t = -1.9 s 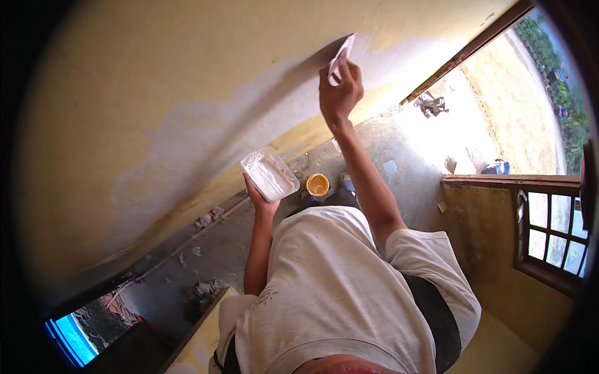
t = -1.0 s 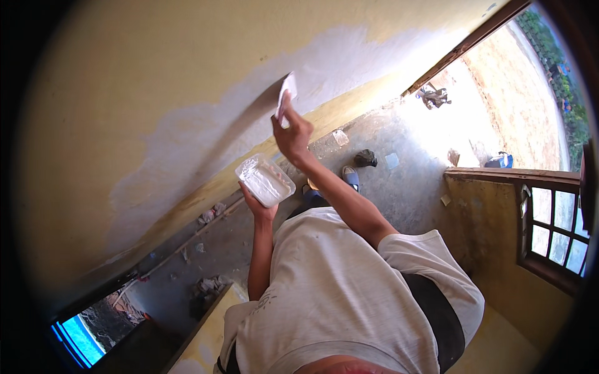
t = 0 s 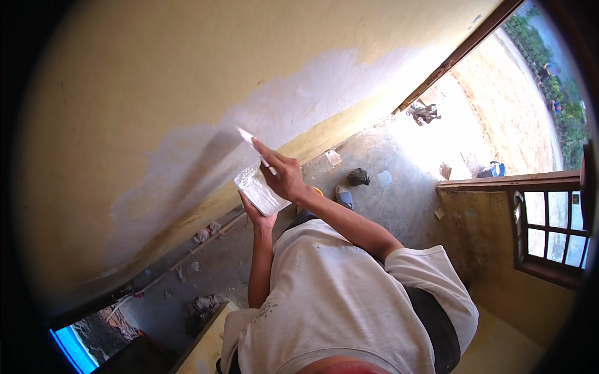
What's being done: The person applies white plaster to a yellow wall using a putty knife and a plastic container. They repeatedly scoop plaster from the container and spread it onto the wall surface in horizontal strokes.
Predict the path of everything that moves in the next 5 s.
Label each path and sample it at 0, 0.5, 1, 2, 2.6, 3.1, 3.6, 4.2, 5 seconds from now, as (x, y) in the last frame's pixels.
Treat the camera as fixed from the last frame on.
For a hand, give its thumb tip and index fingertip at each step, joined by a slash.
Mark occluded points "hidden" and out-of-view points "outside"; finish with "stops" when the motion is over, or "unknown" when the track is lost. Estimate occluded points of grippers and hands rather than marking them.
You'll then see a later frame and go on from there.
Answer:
red putty scraper: (253, 145) (317, 75) (398, 54) (319, 76) (382, 48) (415, 51) (339, 91) (249, 138) (229, 152)
clear plastic plaster container: (261, 191) (268, 185) (270, 185) (289, 171) (306, 179) (315, 174) (307, 165) (282, 184) (254, 202)
left hand: (239, 189)/(253, 172) (242, 183)/(258, 168) (247, 183)/(264, 169) (264, 172)/(276, 156) (283, 181)/(294, 165) (291, 177)/(302, 160) (282, 166)/(292, 150) (258, 180)/(269, 162) (233, 200)/(246, 182)
right hand: (262, 165)/(256, 140) (306, 95)/(320, 69) (390, 67)/(399, 55) (305, 93)/(320, 67) (371, 62)/(386, 45) (407, 61)/(414, 49) (344, 111)/(346, 89) (263, 151)/(251, 131) (234, 171)/(223, 155)

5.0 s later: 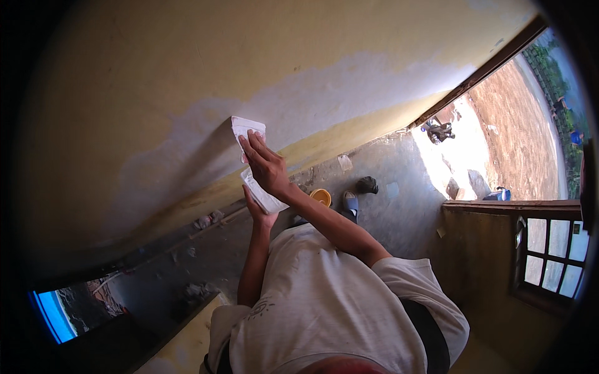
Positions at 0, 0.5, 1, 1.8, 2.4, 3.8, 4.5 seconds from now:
red putty scraper: (248, 135) (391, 78) (245, 164) (329, 30) (328, 18) (281, 133) (315, 106)
clear plastic plaster container: (264, 192) (266, 191) (251, 197) (253, 198) (254, 192) (249, 199) (251, 193)
left hand: (243, 186)/(259, 170) (241, 186)/(260, 175) (228, 196)/(244, 181) (228, 198)/(246, 183) (229, 194)/(245, 179) (224, 201)/(238, 184) (225, 196)/(240, 180)
right hand: (250, 155)/(243, 137) (383, 89)/(393, 79) (255, 179)/(247, 160) (321, 54)/(320, 28) (317, 42)/(320, 16) (291, 131)/(289, 131) (328, 116)/(324, 109)

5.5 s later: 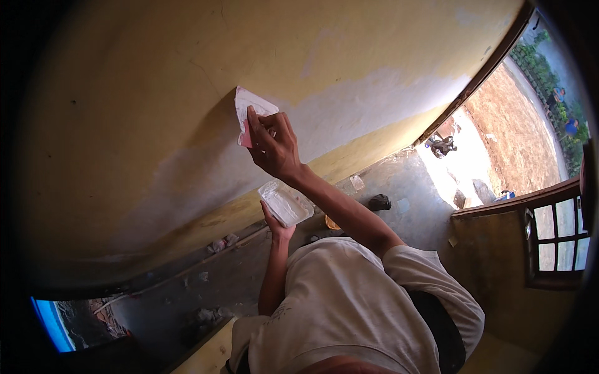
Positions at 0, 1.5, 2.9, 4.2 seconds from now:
red putty scraper: (254, 114) (365, 163) (400, 146) (398, 147)
clear plastic plaster container: (285, 202) (348, 178) (388, 158) (387, 157)
left hand: (261, 202)/(274, 189) (322, 170)/(341, 159) (369, 154)/(381, 142) (371, 153)/(382, 139)
right hand: (253, 136)/(250, 109) (372, 158)/(373, 157) (404, 139)/(406, 140) (401, 141)/(401, 140)

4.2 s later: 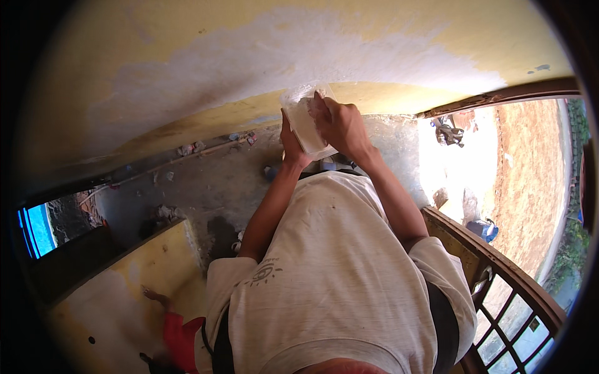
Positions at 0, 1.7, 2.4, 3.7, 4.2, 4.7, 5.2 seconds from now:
red putty scraper: (314, 117) (315, 119) (329, 113) (326, 120) (313, 128) (337, 114) (329, 120)
left hand: (285, 111)/(310, 98) (290, 115)/(313, 104) (278, 113)/(308, 102) (283, 117)/(315, 108) stops
right hand: (320, 110)/(325, 109) (322, 119)/(325, 117) (336, 106)/(340, 112) (332, 116)/(335, 120) (323, 122)/(323, 116) (344, 108)/(348, 113) (338, 119)/(337, 112)

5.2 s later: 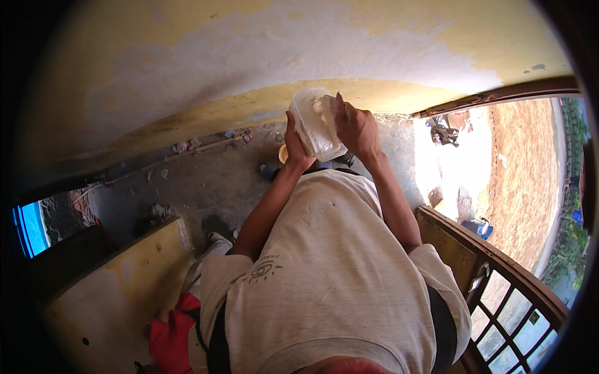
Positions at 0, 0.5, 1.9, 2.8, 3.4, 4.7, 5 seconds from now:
red putty scraper: (333, 114) (324, 116) (334, 112) (315, 112) (323, 114) (311, 120) (323, 116)
right hand: (342, 113)/(340, 106) (328, 111)/(328, 111) (340, 108)/(341, 107) (322, 101)/(326, 109) (325, 109)/(330, 115) (319, 120)/(322, 120) (327, 115)/(328, 112)

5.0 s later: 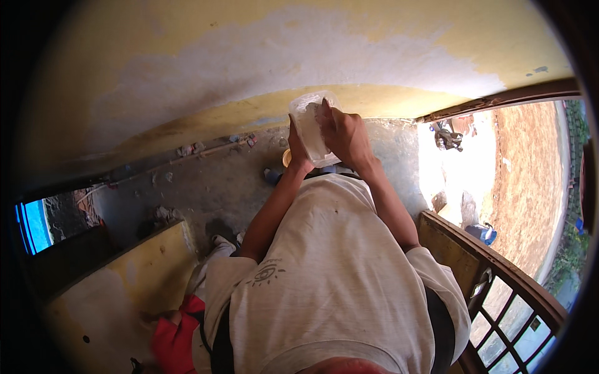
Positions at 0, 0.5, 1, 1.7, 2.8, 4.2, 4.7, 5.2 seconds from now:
red putty scraper: (323, 122) (338, 116) (345, 114) (346, 108) (361, 83) (362, 41) (379, 63) (360, 44)
clear plastic plaster container: (314, 129) (317, 126) (315, 121) (313, 116) (313, 123) (307, 123) (300, 127) (293, 123)
left hand: (292, 116)/(317, 106) (294, 111)/(323, 101) (293, 106)/(322, 94) (288, 104)/(312, 93) (286, 111)/(306, 100) (281, 115)/(300, 103) (270, 119)/(292, 107) (266, 114)/(287, 103)
right hand: (326, 121)/(327, 118) (345, 110)/(348, 117) (360, 110)/(355, 106) (356, 124)/(357, 120) (370, 92)/(365, 87) (384, 42)/(372, 42) (393, 71)/(383, 68) (374, 43)/(365, 47)

